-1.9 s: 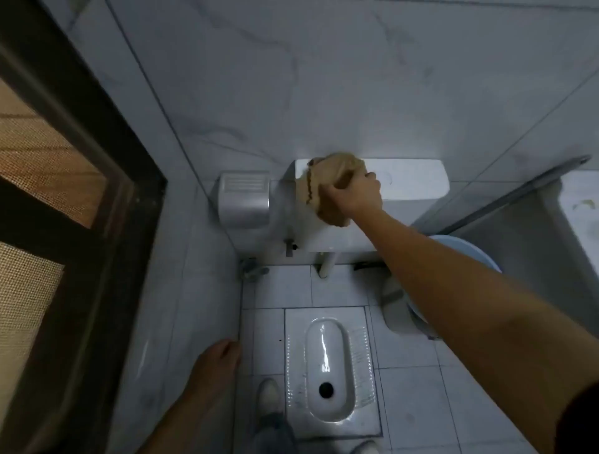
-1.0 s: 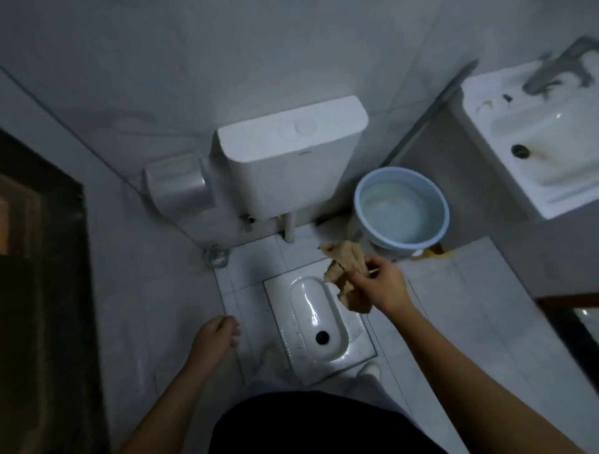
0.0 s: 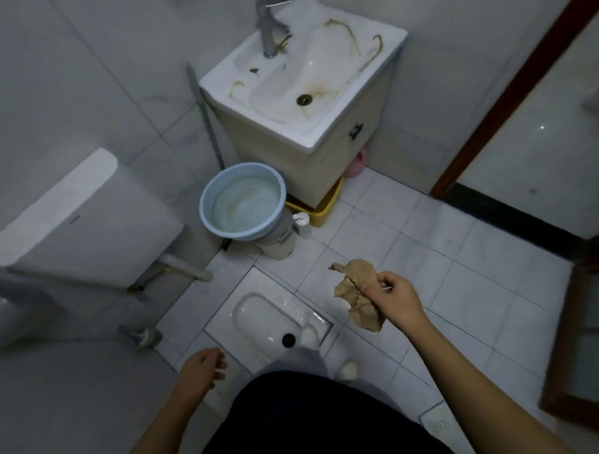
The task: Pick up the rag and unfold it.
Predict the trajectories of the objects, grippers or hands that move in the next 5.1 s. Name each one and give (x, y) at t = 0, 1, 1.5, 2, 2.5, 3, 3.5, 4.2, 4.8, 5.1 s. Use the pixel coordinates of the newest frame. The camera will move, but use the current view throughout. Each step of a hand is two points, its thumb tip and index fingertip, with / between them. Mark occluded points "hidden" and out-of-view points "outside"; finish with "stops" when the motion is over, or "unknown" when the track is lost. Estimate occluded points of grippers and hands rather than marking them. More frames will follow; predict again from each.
brown cloth rag: (359, 294) (529, 242) (511, 151) (501, 108) (394, 51) (348, 55) (332, 58) (309, 98) (310, 101) (306, 73)
left hand: (218, 353)/(224, 366) (406, 190)/(406, 202) (390, 179)/(394, 189) (396, 96)/(401, 105) (360, 122)/(366, 127) (312, 96)/(320, 101) (293, 86)/(301, 89) (300, 106)/(300, 107) (300, 98)/(297, 107) (292, 73)/(291, 79)
right hand: (360, 286)/(366, 288) (535, 233)/(538, 241) (511, 149)/(524, 149) (500, 105)/(511, 105) (391, 46)/(390, 47) (345, 49)/(343, 51) (329, 52)/(330, 54) (319, 95)/(318, 94) (304, 95)/(305, 92) (310, 64)/(310, 55)

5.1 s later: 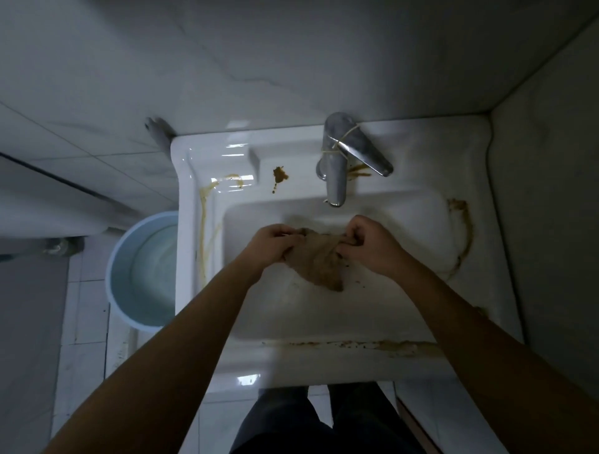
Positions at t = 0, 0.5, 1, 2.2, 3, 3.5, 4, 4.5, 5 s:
brown cloth rag: (317, 257) (321, 264) (303, 265) (328, 257) (349, 227) (336, 266) (334, 254) (336, 251) (314, 251)
left hand: (300, 239)/(300, 238) (288, 230)/(287, 227) (261, 239)/(270, 229) (274, 234)/(272, 235) (251, 205)/(251, 206) (272, 281)/(272, 280) (280, 239)/(279, 238) (313, 267)/(308, 266) (283, 263)/(281, 260)
right hand: (338, 250)/(349, 241) (328, 264)/(334, 265) (346, 255)/(365, 255) (388, 248)/(398, 255) (438, 198)/(439, 198) (404, 283)/(403, 284) (378, 238)/(375, 233) (373, 260)/(383, 264) (337, 254)/(339, 241)

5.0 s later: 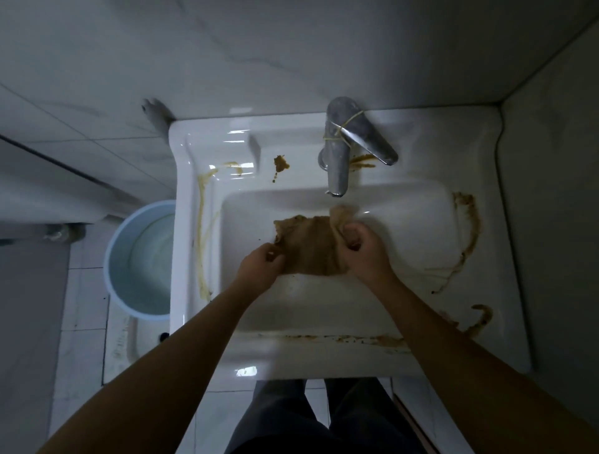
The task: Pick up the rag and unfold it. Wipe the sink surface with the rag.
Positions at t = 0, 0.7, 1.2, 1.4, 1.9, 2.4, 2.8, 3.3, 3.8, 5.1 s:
brown cloth rag: (314, 243) (304, 243) (315, 264) (292, 270) (251, 222) (202, 185) (212, 184) (206, 193) (202, 201) (200, 243)
left hand: (282, 255)/(279, 251) (280, 255)/(276, 250) (206, 273)/(205, 259) (182, 268)/(174, 249) (195, 270)/(185, 245) (196, 274)/(186, 247) (195, 275)/(186, 248) (203, 302)/(191, 275) (202, 303)/(189, 276) (201, 342)/(185, 313)
right hand: (337, 247)/(339, 234) (316, 242)/(321, 240) (319, 255)/(318, 257) (300, 255)/(304, 259) (253, 209)/(257, 211) (209, 201)/(213, 173) (225, 201)/(217, 173) (208, 214)/(201, 187) (208, 227)/(202, 199) (208, 266)/(203, 238)

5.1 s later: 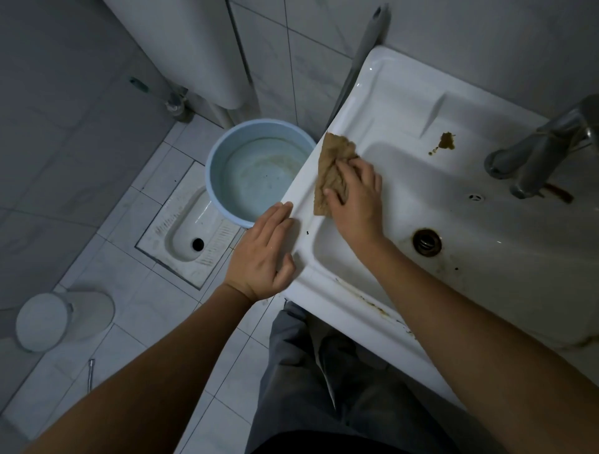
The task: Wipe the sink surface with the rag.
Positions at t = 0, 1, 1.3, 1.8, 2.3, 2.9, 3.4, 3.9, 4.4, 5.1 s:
brown cloth rag: (333, 168) (285, 242) (325, 218) (424, 166) (399, 124) (437, 128) (449, 135) (457, 141) (428, 133) (440, 131)
left hand: (290, 252)/(288, 219) (262, 242)/(257, 214) (304, 215)/(299, 189) (353, 171)/(352, 147) (351, 166)/(355, 139) (350, 164)/(354, 140) (352, 164)/(354, 140) (352, 166)/(354, 141) (353, 166)/(353, 144) (339, 208)/(342, 188)
right hand: (327, 193)/(338, 166) (294, 259)/(288, 243) (332, 221)/(330, 210) (435, 152)/(442, 142) (403, 147)/(406, 129) (428, 151)/(445, 132) (440, 157)/(457, 137) (445, 163)/(461, 144) (418, 154)/(431, 136) (432, 154)/(438, 135)

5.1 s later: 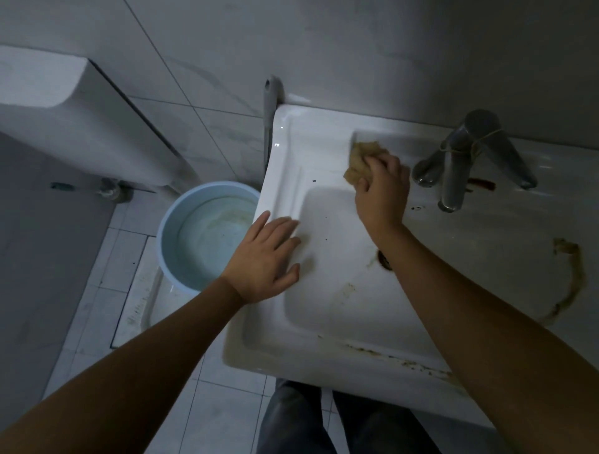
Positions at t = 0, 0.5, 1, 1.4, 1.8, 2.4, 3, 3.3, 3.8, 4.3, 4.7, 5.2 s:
brown cloth rag: (363, 162) (308, 166) (353, 164) (381, 172) (328, 175) (320, 251) (384, 168) (348, 168) (374, 175) (329, 278) (287, 332) (374, 345)
left hand: (297, 264)/(293, 242) (294, 262)/(291, 242) (293, 262)/(291, 242) (293, 261)/(291, 242) (292, 260)/(291, 241) (292, 260)/(291, 242) (292, 262)/(289, 241) (293, 261)/(291, 240) (294, 261)/(291, 240) (283, 293)/(278, 267) (275, 354)/(264, 322) (299, 348)/(292, 324)
right hand: (363, 184)/(363, 165) (318, 191)/(311, 169) (352, 188)/(355, 163) (377, 196)/(385, 168) (330, 200)/(330, 176) (315, 265)/(320, 249) (385, 176)/(394, 156) (352, 187)/(354, 161) (372, 196)/(378, 168) (330, 271)/(325, 251) (292, 349)/(290, 333) (380, 353)/(386, 346)

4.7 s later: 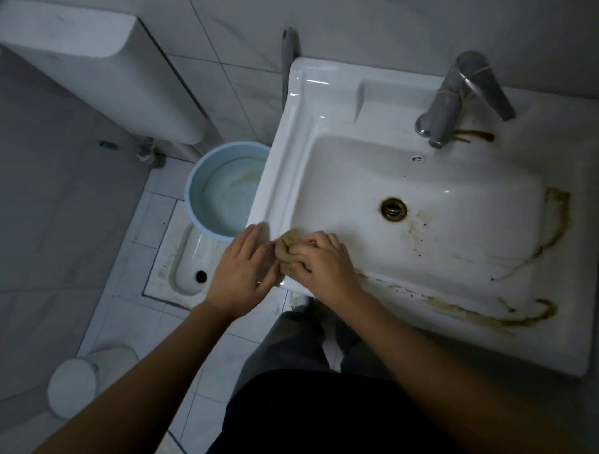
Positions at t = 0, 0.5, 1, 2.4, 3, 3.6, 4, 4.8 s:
brown cloth rag: (289, 251) (365, 270) (373, 275) (390, 286) (457, 311) (479, 314) (524, 307) (525, 247)
left hand: (278, 265)/(271, 244) (298, 265)/(295, 250) (296, 266)/(296, 251) (295, 266)/(295, 253) (411, 315)/(405, 288) stops
right hand: (292, 263)/(292, 253) (368, 275)/(375, 273) (379, 288)/(386, 278) (396, 300)/(400, 287) (462, 340)/(464, 321) (489, 338)/(485, 320) (524, 332)/(524, 310) (527, 277)/(537, 248)

